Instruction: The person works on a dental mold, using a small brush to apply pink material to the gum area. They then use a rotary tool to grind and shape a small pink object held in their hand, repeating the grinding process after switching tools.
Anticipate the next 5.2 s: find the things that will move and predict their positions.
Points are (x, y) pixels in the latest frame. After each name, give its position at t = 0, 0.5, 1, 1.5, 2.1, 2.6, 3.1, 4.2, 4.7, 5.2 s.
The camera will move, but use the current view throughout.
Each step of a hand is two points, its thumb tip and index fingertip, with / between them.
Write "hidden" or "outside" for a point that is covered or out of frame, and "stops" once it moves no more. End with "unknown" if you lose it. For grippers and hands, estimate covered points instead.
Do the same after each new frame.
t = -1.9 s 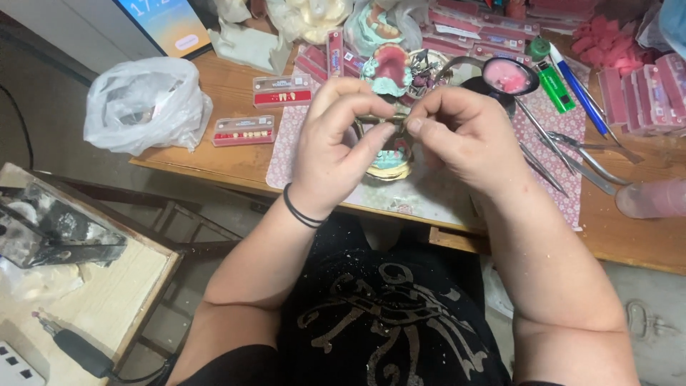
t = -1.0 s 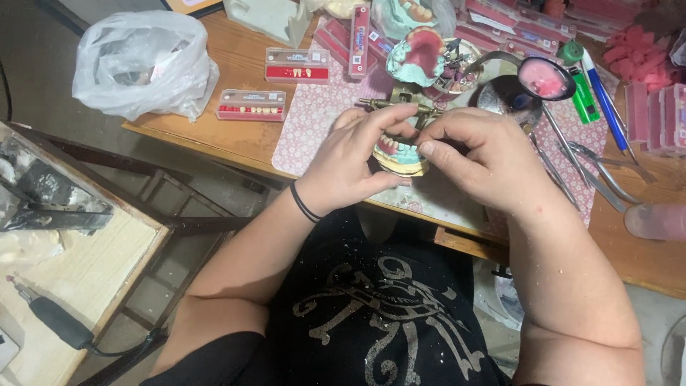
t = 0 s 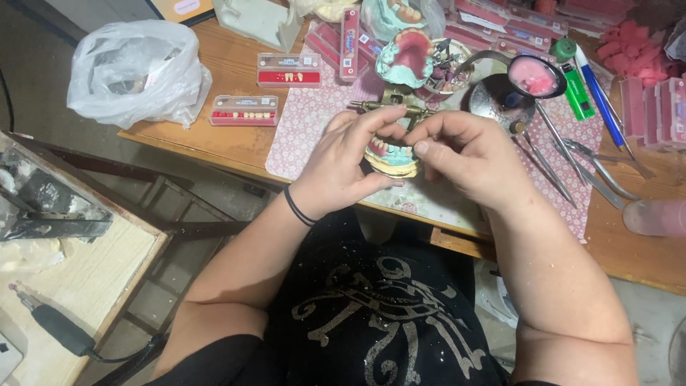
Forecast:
left hand: (406, 186)/(401, 111) (407, 184)/(401, 111) (407, 184)/(401, 109) (406, 183)/(399, 107) (403, 182)/(398, 109) (404, 183)/(398, 108) (405, 184)/(395, 107) (402, 182)/(394, 108) (374, 83)/(360, 33) (399, 49)/(403, 45)
right hand: (418, 147)/(412, 140) (413, 150)/(407, 146) (414, 151)/(410, 149) (413, 151)/(407, 148) (412, 153)/(408, 147) (412, 151)/(410, 150) (410, 153)/(405, 153) (409, 151)/(406, 151) (439, 158)/(452, 111) (391, 181)/(440, 116)

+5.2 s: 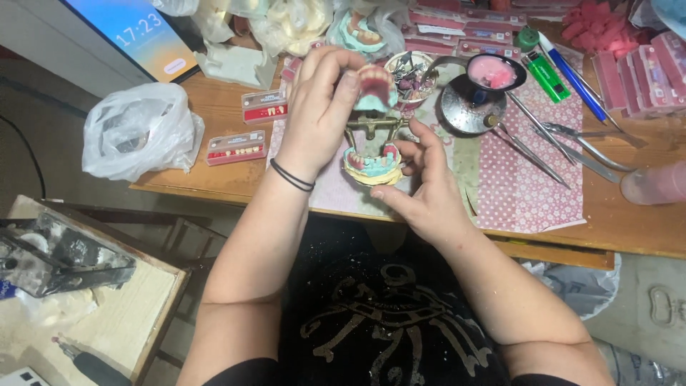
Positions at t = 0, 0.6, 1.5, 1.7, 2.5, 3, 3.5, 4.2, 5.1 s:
dental molds on hinged brass articulator: (372, 129) (377, 149) (379, 150) (378, 151) (370, 133) stops
small denture tooth: (390, 159) hidden hidden hidden (390, 161) (380, 163) (386, 168) (389, 168) (452, 184)
left hand: (351, 75)/(361, 68) (375, 111)/(396, 114) (377, 112)/(397, 114) (377, 110)/(397, 113) (335, 65)/(359, 63) (299, 110)/(317, 93) (303, 115)/(319, 99) (303, 119)/(323, 103) (464, 182)/(449, 190)
right hand: (374, 192)/(411, 124) (379, 189)/(418, 121) (378, 189)/(416, 120) (379, 189)/(417, 122) (394, 160)/(389, 148) (384, 164)/(382, 157) (386, 171)/(390, 160) (390, 168)/(396, 165) (450, 189)/(445, 185)

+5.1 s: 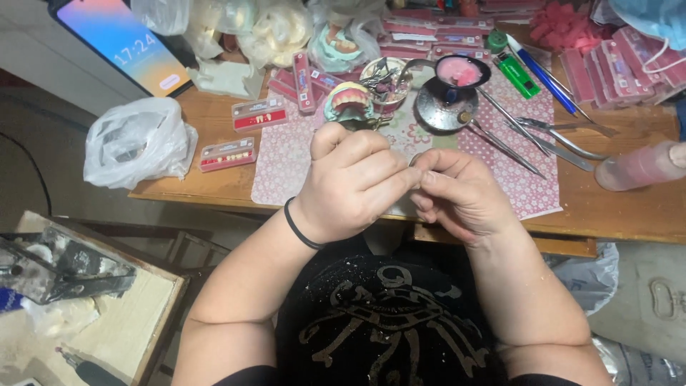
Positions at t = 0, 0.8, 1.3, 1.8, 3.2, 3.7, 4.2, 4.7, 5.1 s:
small denture tooth: (417, 172) hidden hidden hidden hidden hidden hidden outside outside
rotary handpiece with pink grinding bit: (94, 374) (94, 374) (94, 374) (94, 374) (94, 374) (97, 353) (134, 370) outside (137, 385)
left hand: (419, 164)/(409, 175) (463, 47)/(444, 58) (456, 46)/(449, 45) (472, 179)/(498, 162) outside outside outside outside outside
right hand: (420, 178)/(416, 176) (491, 160)/(493, 163) (490, 159)/(493, 160) (476, 166)/(477, 168) outside/(76, 385) outside/(56, 366) outside outside outside

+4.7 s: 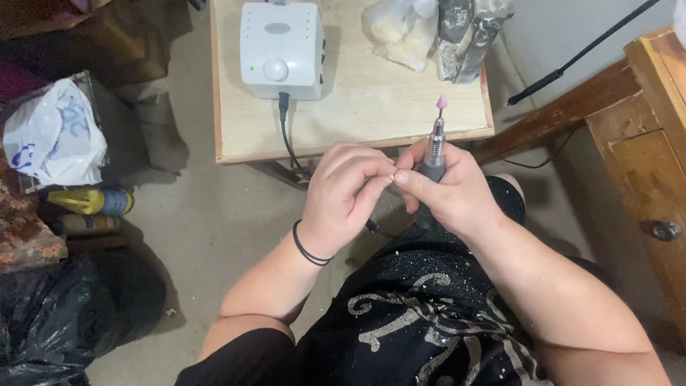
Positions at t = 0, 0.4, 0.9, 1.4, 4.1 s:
rotary handpiece with pink grinding bit: (433, 166) (435, 167) (435, 167) (419, 178) (437, 124)
left hand: (390, 176)/(395, 175) (390, 175)/(390, 169) (392, 176)/(394, 173) (384, 178)/(387, 179) (383, 101)/(363, 47)
right hand: (395, 176)/(399, 172) (397, 174)/(405, 169) (400, 173)/(407, 165) (396, 180)/(393, 161) (500, 143)/(451, 143)

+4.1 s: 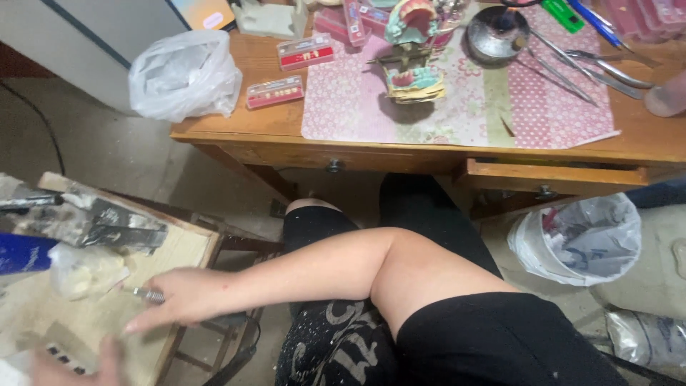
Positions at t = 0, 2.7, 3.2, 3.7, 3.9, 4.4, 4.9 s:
small denture tooth: hidden hidden hidden hidden (264, 304) outside outside
rotary handpiece with pink grinding bit: (159, 297) hidden hidden (111, 349) stops
right hand: (124, 332)/(151, 324) (643, 20)/(656, 4) (626, 19)/(636, 1) (396, 201)/(413, 184) (271, 307)/(272, 278) outside outside

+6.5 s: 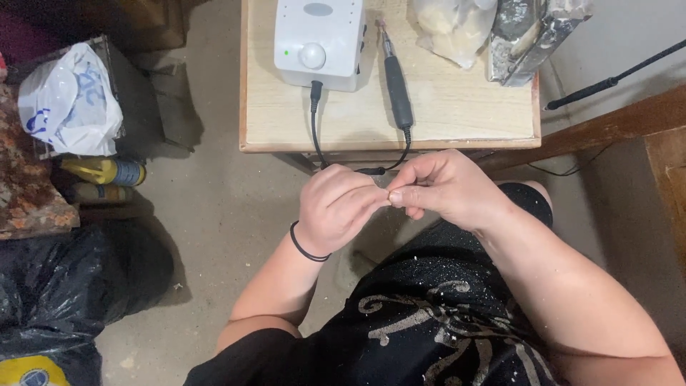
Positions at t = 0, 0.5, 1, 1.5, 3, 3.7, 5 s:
small denture tooth: (389, 198) (396, 192) (404, 185) (413, 177) (423, 190) (421, 187) (426, 191)
rotary handpiece with pink grinding bit: (397, 88) (394, 81) (455, 113) (442, 178) (437, 188) stops
left hand: (386, 198)/(385, 195) (363, 106)/(362, 108) (389, 109)/(386, 108) (423, 178)/(414, 176) (429, 190)/(423, 187) (427, 186)/(423, 183) (432, 191)/(426, 188)
right hand: (391, 199)/(389, 197) (386, 106)/(405, 79) (448, 111)/(441, 106) (423, 181)/(438, 182) (418, 187)/(441, 193) stops

